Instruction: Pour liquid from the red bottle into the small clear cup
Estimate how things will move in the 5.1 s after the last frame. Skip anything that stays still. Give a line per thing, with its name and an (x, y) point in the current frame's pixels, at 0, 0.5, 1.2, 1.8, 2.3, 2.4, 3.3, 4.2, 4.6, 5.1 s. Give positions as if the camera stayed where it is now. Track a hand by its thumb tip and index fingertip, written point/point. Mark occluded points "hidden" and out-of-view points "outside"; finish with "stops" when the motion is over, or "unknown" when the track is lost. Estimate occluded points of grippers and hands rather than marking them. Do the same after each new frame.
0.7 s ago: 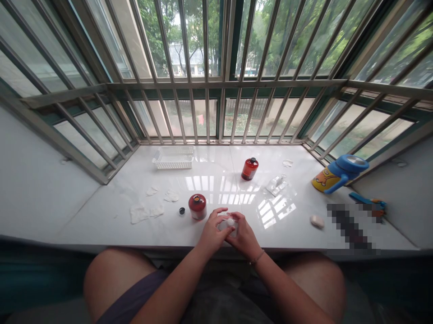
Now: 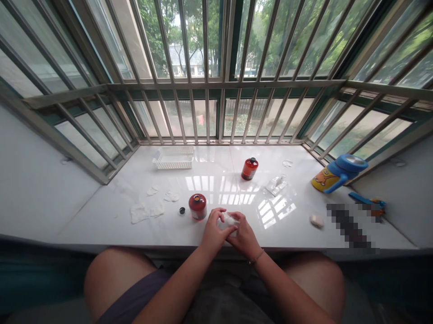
small white wipe: (227, 219) (225, 221) (225, 221) (227, 219) (227, 219) (226, 219) (227, 217) (153, 211) stops
left hand: (233, 226)/(225, 222) (232, 231)/(226, 214) (232, 231)/(227, 214) (233, 225)/(228, 220) (231, 227)/(227, 220) (232, 228)/(226, 216) (233, 222)/(227, 215) (151, 211)/(154, 207) (169, 208)/(164, 193) (207, 213)/(197, 197)

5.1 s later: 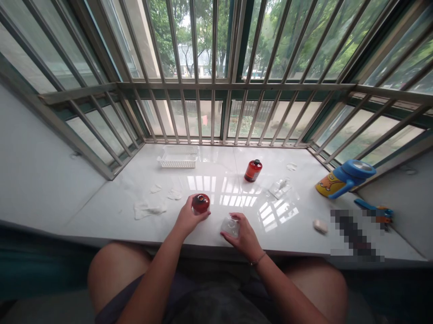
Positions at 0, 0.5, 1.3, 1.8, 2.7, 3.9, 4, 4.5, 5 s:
red bottle: (200, 204) (203, 221) (251, 243) (254, 233) (249, 233) (251, 229) stops
small clear square cup: (230, 227) (230, 226) (230, 226) (228, 227) (226, 234) (228, 239) stops
left hand: (210, 212)/(201, 196) (212, 233)/(204, 210) (232, 254)/(227, 210) (233, 241)/(228, 216) (232, 251)/(229, 220) (234, 256)/(229, 223) stops
right hand: (224, 231)/(232, 215) (222, 235)/(234, 213) (240, 254)/(255, 228) (249, 242)/(256, 222) (255, 238)/(249, 220) (258, 232)/(247, 217) (259, 232)/(248, 217) (259, 229)/(247, 217) (261, 229)/(246, 217)

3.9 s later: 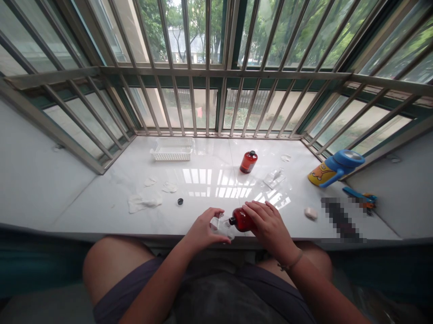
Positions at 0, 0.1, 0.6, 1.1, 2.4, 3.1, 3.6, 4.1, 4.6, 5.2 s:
red bottle: (246, 219) (246, 219) (247, 219) (247, 217) (246, 215) (247, 215) (247, 214) (247, 214) (248, 213) (248, 209)
right hand: (253, 221)/(242, 207) (253, 221)/(243, 207) (253, 218)/(242, 207) (255, 218)/(241, 207) (254, 216)/(240, 206) (252, 216)/(240, 207) (253, 216)/(240, 206) (252, 215)/(240, 206) (252, 214)/(239, 205) (252, 210)/(239, 202)

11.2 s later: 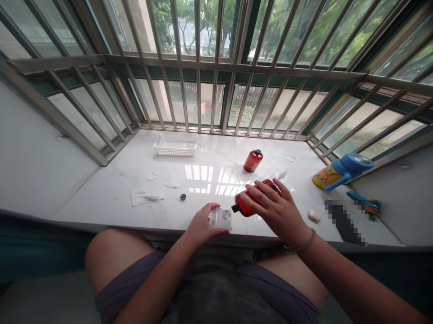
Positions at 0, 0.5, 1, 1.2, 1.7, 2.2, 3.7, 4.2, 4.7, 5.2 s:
red bottle: (256, 199) (255, 197) (255, 196) (255, 196) (254, 196) (253, 194) (240, 206) (237, 205) (241, 204) (241, 204)
small clear square cup: (221, 219) (221, 217) (220, 217) (220, 217) (220, 217) (222, 214) (211, 206) (219, 209) stops
small black bottle cap: (183, 197) (183, 197) (183, 197) (183, 197) (183, 197) (183, 197) (183, 197) (183, 197) (198, 194) (245, 199)
left hand: (228, 233)/(220, 208) (228, 231)/(221, 206) (229, 231)/(221, 206) (228, 230)/(220, 206) (230, 231)/(221, 206) (234, 229)/(223, 203) (217, 217)/(209, 196) (184, 199)/(183, 190) (201, 196)/(196, 191) (235, 212)/(228, 201)
right hand: (260, 200)/(243, 197) (258, 199)/(241, 197) (256, 198)/(241, 196) (256, 198)/(240, 196) (255, 198)/(238, 197) (253, 197)/(238, 196) (232, 214)/(243, 197) (230, 215)/(244, 194) (252, 221)/(252, 209) (246, 210)/(243, 199)

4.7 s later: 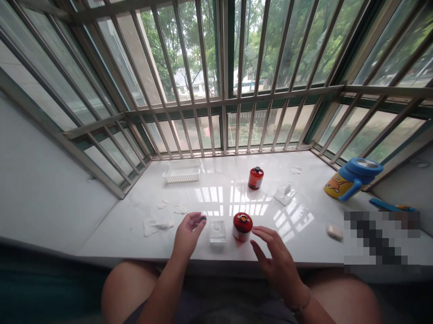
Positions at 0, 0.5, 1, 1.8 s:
small black bottle cap: (202, 219) (243, 221) stops
left hand: (205, 220)/(201, 216) (236, 235)/(230, 223) (246, 233)/(243, 207) (248, 233)/(243, 209)
right hand: (256, 243)/(252, 231) (247, 232)/(242, 221) (245, 221)/(236, 215) (251, 227)/(256, 214)

